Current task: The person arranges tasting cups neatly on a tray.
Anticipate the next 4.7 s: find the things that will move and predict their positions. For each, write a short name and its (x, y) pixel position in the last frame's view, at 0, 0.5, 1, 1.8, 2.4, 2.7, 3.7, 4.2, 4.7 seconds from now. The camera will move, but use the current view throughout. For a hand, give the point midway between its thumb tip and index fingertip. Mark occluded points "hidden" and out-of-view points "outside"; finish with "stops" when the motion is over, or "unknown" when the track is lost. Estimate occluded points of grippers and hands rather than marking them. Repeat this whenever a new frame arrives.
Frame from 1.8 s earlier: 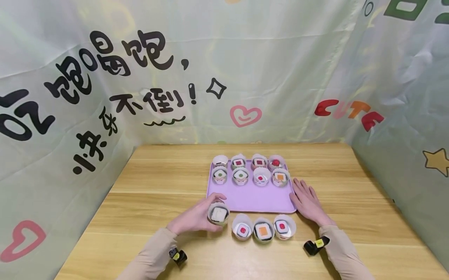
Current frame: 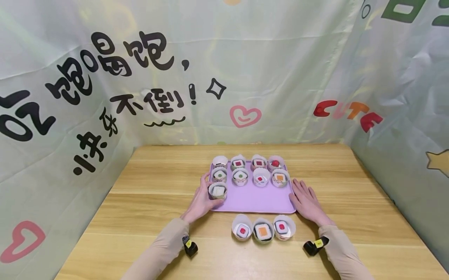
left hand: (220, 187) (220, 187) (221, 187) (222, 187) (221, 188) (220, 188) (236, 197) (245, 213) (251, 225)

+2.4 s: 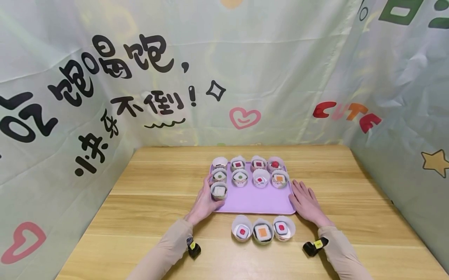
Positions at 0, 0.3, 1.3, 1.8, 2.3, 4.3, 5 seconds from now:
paper cup with small red-centered sushi: (242, 229) (242, 229) (242, 229) (242, 229) (242, 229) (240, 223) (240, 210)
left hand: (221, 189) (220, 189) (236, 198) (245, 214) (251, 226) (247, 226) (247, 214)

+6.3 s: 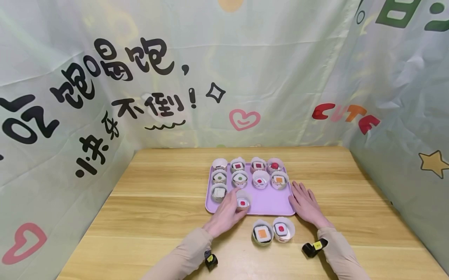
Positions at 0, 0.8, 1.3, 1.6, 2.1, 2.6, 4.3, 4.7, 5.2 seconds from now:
left hand: (247, 199) (249, 192) (246, 190) (246, 190) (246, 190) (246, 191) (209, 188) stops

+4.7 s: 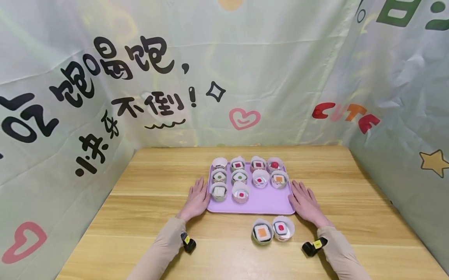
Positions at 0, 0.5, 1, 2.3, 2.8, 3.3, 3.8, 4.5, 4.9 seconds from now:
paper cup with orange-centered sushi: (262, 232) (262, 232) (262, 232) (262, 232) (261, 233) (261, 233) (259, 231) (261, 221) (265, 209)

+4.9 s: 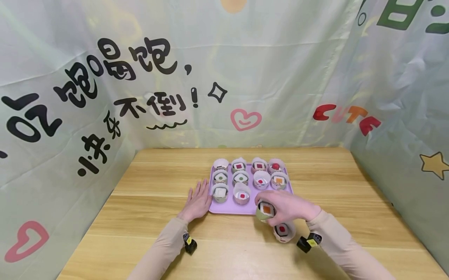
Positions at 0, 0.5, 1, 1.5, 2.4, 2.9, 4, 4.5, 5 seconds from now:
paper cup with orange-centered sushi: (266, 210) (266, 201) (265, 197) stops
right hand: (267, 215) (267, 205) (265, 201) (266, 200) (265, 198) (266, 199) (266, 198) (267, 193) (274, 196)

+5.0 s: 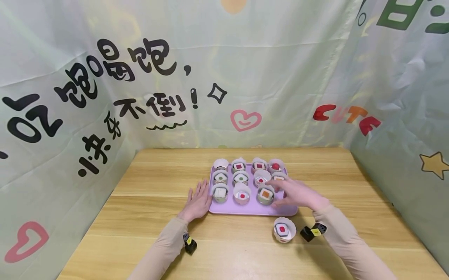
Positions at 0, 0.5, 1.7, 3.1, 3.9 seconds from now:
paper cup with red-centered square sushi: (284, 229) (284, 229) (283, 229) (279, 227) (282, 215)
right hand: (274, 196) (279, 214) (282, 236) (282, 235) (282, 220)

